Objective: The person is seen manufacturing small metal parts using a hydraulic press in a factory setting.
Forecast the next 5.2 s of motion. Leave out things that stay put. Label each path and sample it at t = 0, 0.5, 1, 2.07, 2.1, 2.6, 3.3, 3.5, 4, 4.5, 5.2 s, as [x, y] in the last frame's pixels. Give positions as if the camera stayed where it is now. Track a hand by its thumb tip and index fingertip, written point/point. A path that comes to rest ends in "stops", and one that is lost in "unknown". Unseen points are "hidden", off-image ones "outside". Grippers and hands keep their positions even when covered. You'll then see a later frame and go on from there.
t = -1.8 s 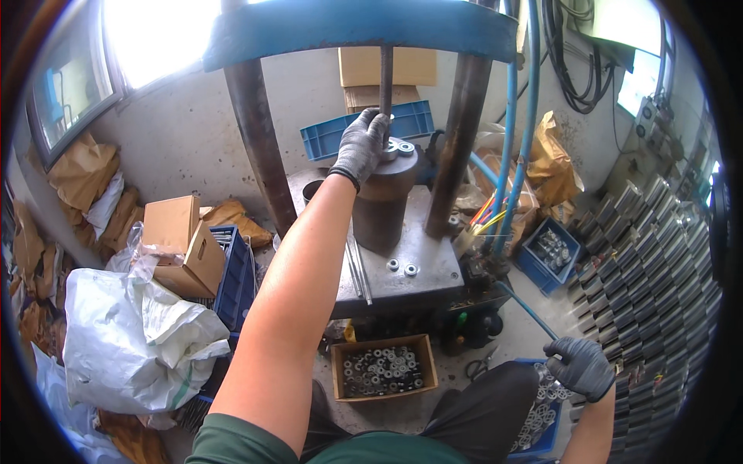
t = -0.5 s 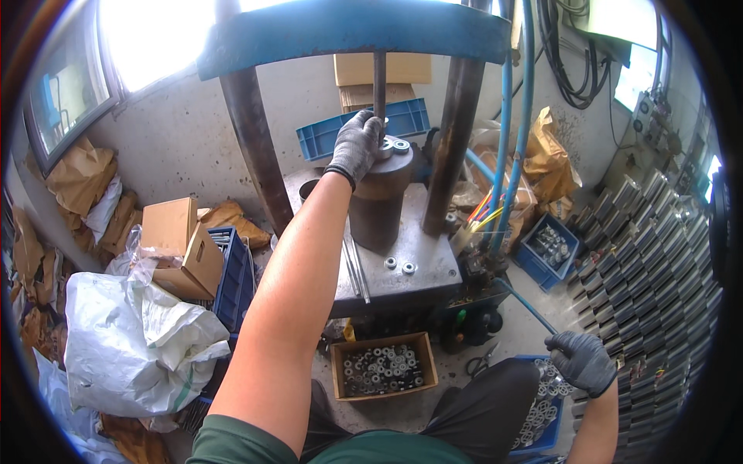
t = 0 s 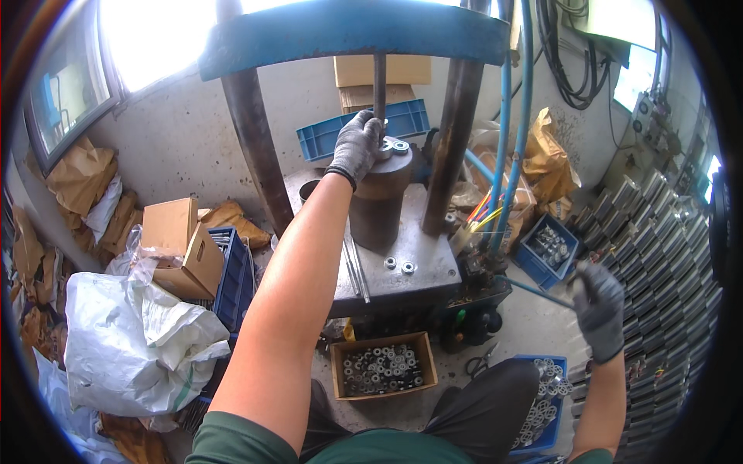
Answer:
blue press lever with chrome ball knob: [546, 296] [544, 251] [546, 251] [526, 298] [525, 297] [551, 307] stops
steel sleeve tube: [380, 86] [378, 85] [378, 85] [378, 85] [378, 85] [378, 85] [378, 85] [373, 87] [376, 89] [380, 89] [318, 100]
small steel bearing: [390, 263] [390, 263] [390, 263] [388, 268] [387, 268] [414, 297] [419, 283] [419, 280] [423, 238] [409, 199] [389, 148]
left hand: [377, 121]/[381, 122] [370, 120]/[375, 108] [369, 138]/[370, 119] [398, 286]/[404, 276] [399, 286]/[406, 276] [412, 287]/[417, 273] [370, 120]/[358, 110] [383, 116]/[372, 115] [383, 123]/[373, 126] [389, 121]/[378, 125] [358, 108]/[360, 113]
right hand: [580, 283]/[579, 270] [571, 178]/[572, 172] [569, 186]/[571, 184] [538, 308]/[532, 296] [526, 311]/[521, 298] [413, 309]/[415, 288] [417, 286]/[417, 276] [414, 286]/[414, 276] [415, 244]/[418, 232] [396, 155]/[395, 144] [391, 151]/[397, 135]

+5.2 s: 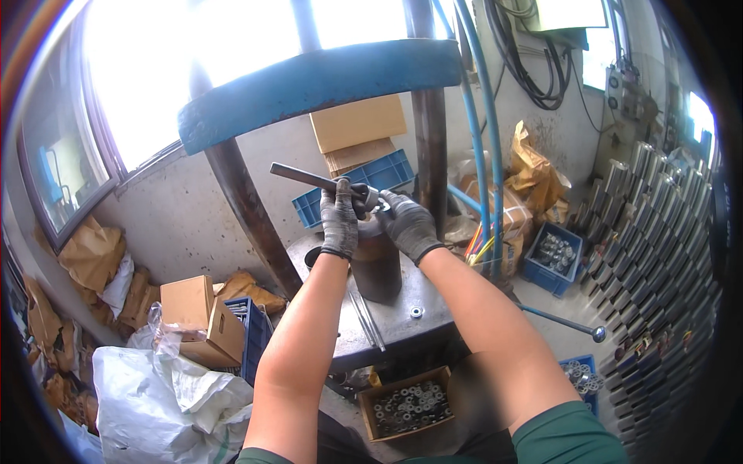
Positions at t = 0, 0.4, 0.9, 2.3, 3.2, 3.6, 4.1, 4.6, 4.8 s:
blue press lever with chrome ball knob: [557, 320] [557, 320] [550, 316] [543, 327] [541, 310] [542, 279] [541, 331] stops
steel sleeve tube: [305, 177] [331, 151] [367, 127] stops
steel shaft with fitted rotor: [361, 195] [375, 191] [381, 180] [379, 181] [380, 183] [383, 181] [385, 181] [383, 186] [383, 187]
left hand: [343, 176]/[346, 178] [366, 165]/[364, 169] [384, 156]/[377, 162] stops
right hand: [381, 208]/[384, 191] [400, 231]/[398, 218] [568, 332]/[571, 324] [560, 377]/[560, 372] [568, 318]/[567, 311] [566, 217]/[563, 201] [559, 382]/[559, 376] [562, 370]/[557, 363] [560, 376]/[556, 368]

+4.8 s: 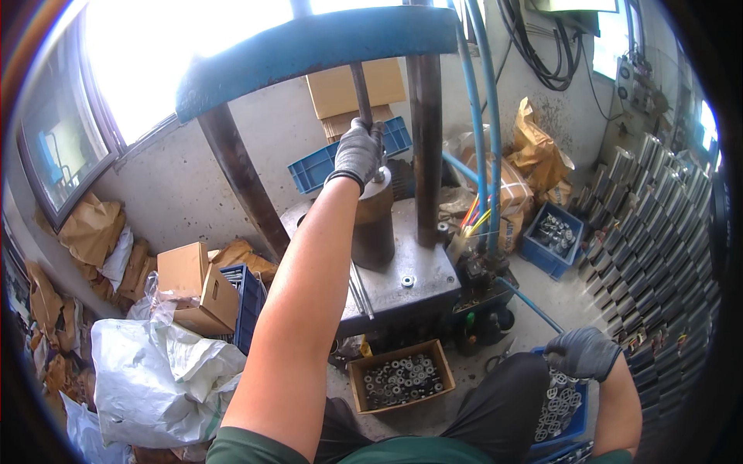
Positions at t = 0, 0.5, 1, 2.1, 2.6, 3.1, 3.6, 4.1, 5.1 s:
blue press lever with chrome ball knob: [534, 309] [535, 306] [535, 304] [546, 247] [535, 289] [550, 292] stops
steel sleeve tube: [361, 94] [360, 93] [361, 94] [427, 207] [393, 297] [383, 291] [370, 286] stops
steel shaft with fitted rotor: [376, 152] [375, 152] [375, 153] hidden [417, 345] [415, 352] [376, 356] [389, 363] hidden
left hand: [380, 122]/[371, 130] [379, 123]/[370, 130] [378, 124]/[368, 130] [411, 196]/[415, 181] [408, 318]/[415, 324] [407, 317]/[421, 337] [390, 360]/[395, 354] [392, 349]/[392, 334] [406, 385]/[418, 380]
right hand: [551, 360]/[548, 351] [555, 351]/[550, 341] [556, 352]/[551, 341] [557, 185]/[556, 183] [558, 283]/[557, 273] [498, 325]/[493, 316] [401, 352]/[390, 361] [403, 352]/[394, 368] outside

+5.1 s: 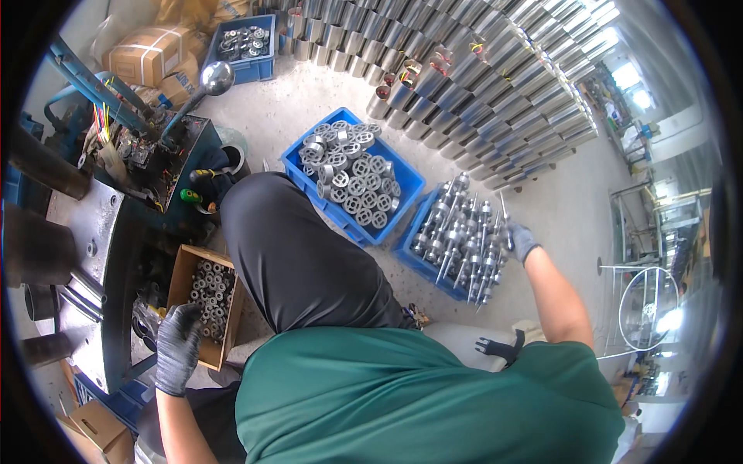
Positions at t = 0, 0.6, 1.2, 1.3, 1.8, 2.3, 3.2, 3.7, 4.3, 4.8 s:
steel shaft with fitted rotor: [509, 232] [454, 225] [432, 223] [460, 221] [421, 219] hidden hidden hidden hidden hidden
small steel bearing: [92, 247] [92, 247] [92, 247] [92, 247] [92, 247] [92, 247] [92, 247] [95, 246] [113, 254] [94, 246]
thin steel shaft: [79, 306] [79, 306] [79, 306] [79, 306] [79, 306] [79, 306] [79, 306] [79, 306] [93, 323] [101, 308]
left hand: [197, 325]/[198, 310] [196, 327]/[194, 313] [196, 335]/[191, 324] [211, 317]/[207, 305] [197, 331]/[195, 318] [196, 331]/[192, 319] [183, 303]/[176, 291] [110, 308]/[99, 300] [108, 321]/[112, 311] [131, 306]/[137, 289]
right hand: [505, 220]/[502, 225] [452, 222]/[451, 219] [418, 225]/[414, 223] [451, 226]/[444, 221] [415, 224]/[413, 217] [408, 221]/[412, 216] [241, 149]/[246, 141] [113, 242]/[98, 241] [126, 249]/[115, 249] [101, 242]/[98, 231]

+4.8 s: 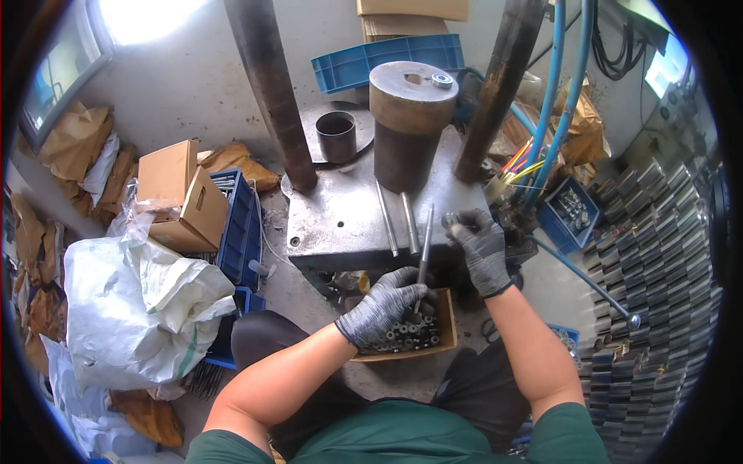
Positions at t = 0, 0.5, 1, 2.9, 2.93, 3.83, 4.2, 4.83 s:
thin steel shaft: [424, 260] [441, 270] [441, 267] [447, 258] [445, 259] [559, 401] [549, 403] [540, 398]
left hand: [426, 285]/[430, 278] [433, 308]/[431, 289] [438, 304]/[434, 292] [418, 287]/[417, 266] [419, 290]/[418, 269] [395, 346]/[400, 328] stops
right hand: [453, 225]/[455, 215] [460, 230]/[458, 220] [458, 243]/[457, 232] [446, 254]/[432, 264] [450, 254]/[438, 263] [569, 396]/[560, 396] [558, 399]/[551, 396] [536, 389]/[546, 388]

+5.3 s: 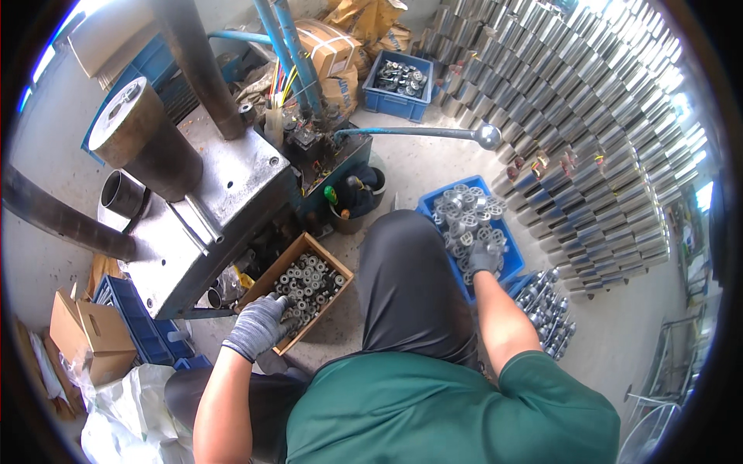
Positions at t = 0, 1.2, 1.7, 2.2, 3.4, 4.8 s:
blue press lever with chrome ball knob: [414, 132] [414, 132] [386, 130] [393, 129] [368, 141] [387, 162]
steel sleeve tube: [204, 218] [204, 218] [204, 218] [204, 214] [83, 61] [94, 36]
small steel bearing: hidden hidden [263, 260] [250, 239] [96, 95] [102, 77]
thin steel shaft: hidden [319, 263] [276, 270] [264, 250] [102, 105] [107, 89]
spoked metal rotor: [481, 245] [311, 252] [304, 289] [286, 266] hidden hidden
left hand: [287, 325]/[282, 306] [310, 284]/[303, 253] [285, 262]/[285, 263] [260, 238]/[267, 242] [109, 87]/[109, 91] [104, 69]/[101, 71]
right hand: [465, 241]/[469, 241] [318, 278]/[310, 235] [426, 132]/[422, 120] [419, 142]/[414, 131] [405, 157]/[397, 144] [430, 214]/[433, 207]

